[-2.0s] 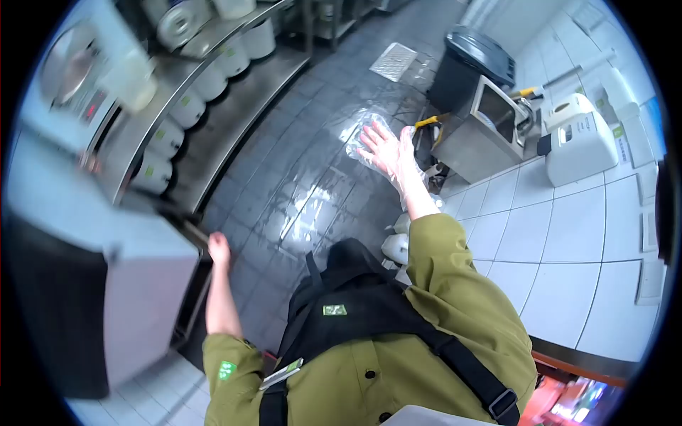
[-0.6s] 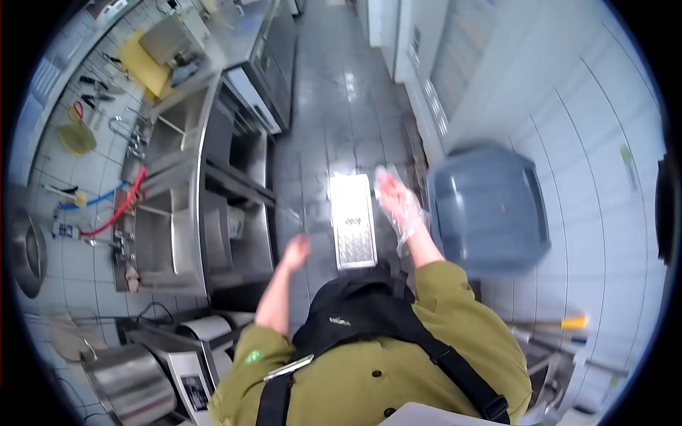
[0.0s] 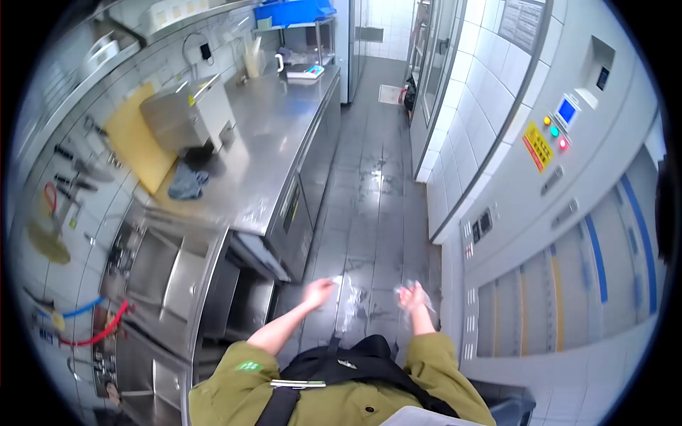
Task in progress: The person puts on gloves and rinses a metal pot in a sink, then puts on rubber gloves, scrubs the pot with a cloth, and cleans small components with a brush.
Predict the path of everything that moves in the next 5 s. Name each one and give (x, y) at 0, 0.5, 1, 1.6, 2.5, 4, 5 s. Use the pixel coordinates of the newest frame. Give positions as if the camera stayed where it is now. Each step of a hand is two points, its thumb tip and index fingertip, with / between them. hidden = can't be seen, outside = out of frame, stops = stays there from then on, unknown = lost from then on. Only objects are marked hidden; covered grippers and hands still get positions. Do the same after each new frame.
left hand: (331, 293)/(330, 289) (422, 165)/(422, 164) (407, 86)/(410, 83) (378, 48)/(378, 48) (290, 58)/(288, 59) (320, 39)/(319, 40) (332, 45)/(331, 46)
right hand: (415, 280)/(408, 287) (396, 156)/(404, 154) (398, 96)/(394, 99) (370, 45)/(365, 47) (355, 44)/(354, 47) (331, 36)/(329, 38) (338, 35)/(335, 37)

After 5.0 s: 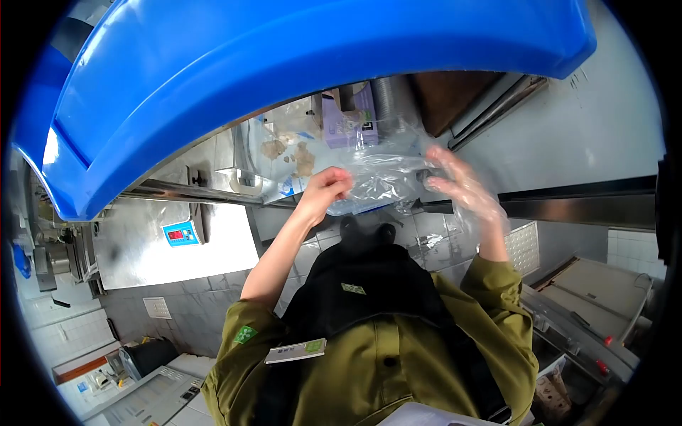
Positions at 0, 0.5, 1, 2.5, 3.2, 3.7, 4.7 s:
left hand: (348, 184)/(347, 179) (356, 218)/(349, 214) (289, 294)/(269, 281) (154, 343)/(153, 340) (117, 360)/(116, 353) (100, 342)/(102, 333) (84, 324)/(81, 319)
right hand: (438, 175)/(435, 155) (366, 213)/(362, 210) (300, 285)/(309, 282) (146, 347)/(143, 345) (119, 361)/(119, 361) (101, 341)/(101, 338) (82, 314)/(80, 309)

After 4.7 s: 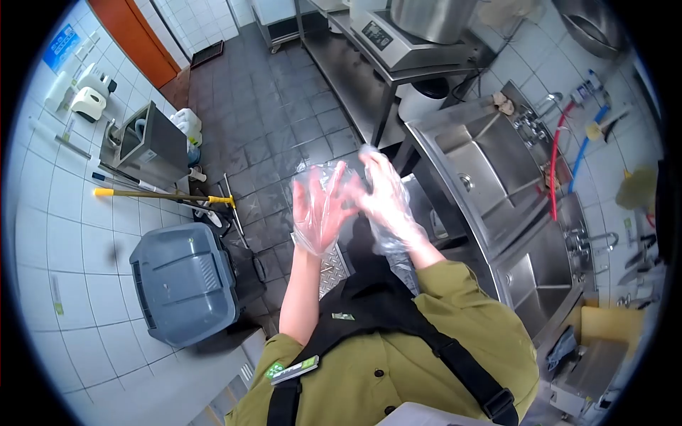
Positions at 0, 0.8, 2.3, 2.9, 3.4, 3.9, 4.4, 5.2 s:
left hand: (290, 183)/(319, 163) (218, 48)/(229, 35) (195, 2)/outside outside outside outside outside (169, 17)/(172, 22)
right hand: (355, 185)/(373, 156) (262, 29)/(265, 33) outside outside outside outside outside (170, 17)/(170, 16)

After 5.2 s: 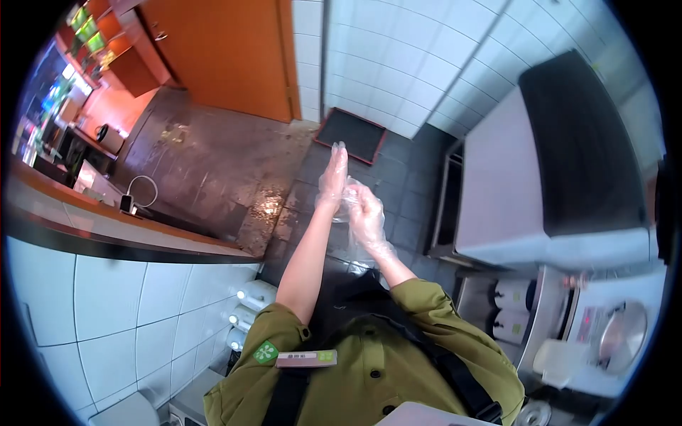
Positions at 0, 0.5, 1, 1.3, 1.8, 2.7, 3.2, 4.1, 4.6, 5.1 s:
stainless steel pot with black handle: hidden hidden hidden hidden hidden hidden hidden (58, 338) (96, 356) (84, 357)
left hand: (338, 149)/(339, 149) (227, 72)/(237, 63) (159, 61)/(161, 56) (134, 46)/(148, 34) (100, 66)/(113, 56) (54, 152)/(52, 157) (36, 219)/(36, 221) (57, 326)/(61, 332) (74, 334)/(77, 335) (87, 354)/(90, 355)
right hand: (343, 199)/(346, 183) (274, 78)/(272, 67) (186, 68)/(180, 71) (158, 70)/(156, 77) (117, 88)/(118, 92) (45, 154)/(44, 165) (28, 237)/(31, 245) (55, 331)/(59, 335) (96, 344)/(99, 355) (89, 347)/(92, 347)

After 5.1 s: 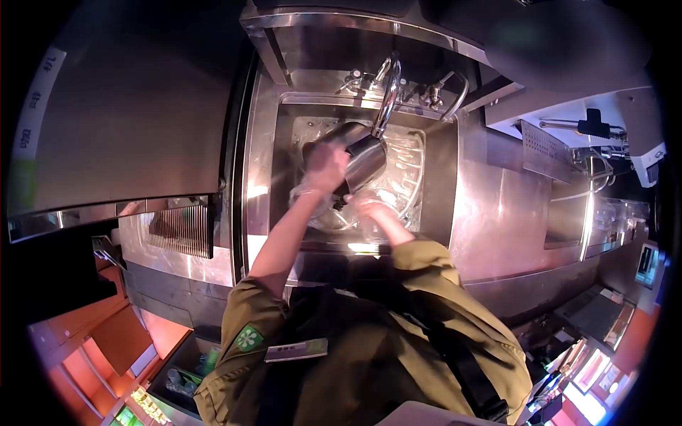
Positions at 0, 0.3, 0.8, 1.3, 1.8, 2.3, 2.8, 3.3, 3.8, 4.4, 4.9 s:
stainless steel pot with black handle: (350, 155) (347, 162) (345, 145) (347, 145) (357, 148) (388, 154) (354, 150) (339, 148) (340, 149) (377, 149) (363, 152)
left hand: (341, 157)/(340, 150) (361, 197)/(362, 197) (332, 167)/(327, 163) (344, 175)/(341, 172) (361, 187)/(360, 185) (347, 208)/(341, 198) (332, 195)/(325, 184) (324, 195)/(318, 181) (325, 197)/(317, 183) (347, 192)/(342, 181) (324, 187)/(320, 176)
right hand: (353, 196)/(359, 200) (386, 169)/(401, 173) (330, 180)/(343, 173) (353, 151)/(369, 161) (393, 164)/(400, 167) (413, 173)/(421, 181) (424, 209)/(422, 217) (377, 169)/(383, 176) (362, 147)/(370, 152) (411, 161)/(418, 165) (392, 174)/(397, 174)

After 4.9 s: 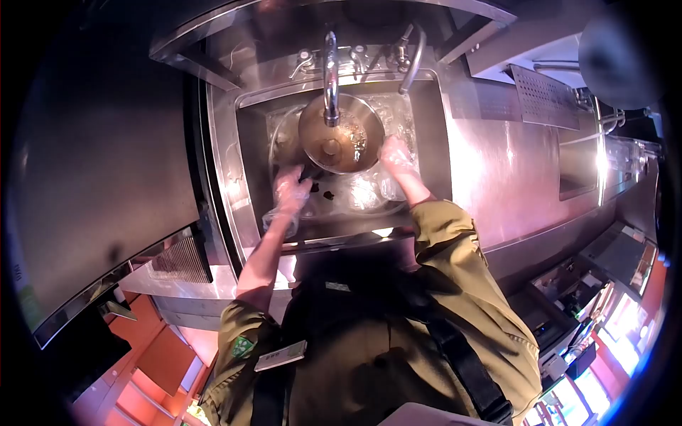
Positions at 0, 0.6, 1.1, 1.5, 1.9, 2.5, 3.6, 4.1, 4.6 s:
stainless steel pot with black handle: (340, 133) (335, 136) (338, 134) (337, 135) (332, 139) (339, 135) (326, 140) stops
left hand: (306, 181)/(300, 170) (329, 147)/(315, 135) (358, 170)/(350, 166) (349, 179)/(346, 176) (339, 194)/(336, 192) (364, 147)/(357, 148) (312, 206)/(311, 205) (307, 207)/(302, 205) (297, 212)/(298, 211)
right hand: (377, 149)/(383, 147) (400, 180)/(401, 185) (399, 190)/(401, 195) (398, 191)/(399, 198) (394, 199)/(395, 204) (381, 201)/(382, 203) (383, 189)/(383, 185) (382, 192)/(385, 195) (396, 205)/(399, 210)

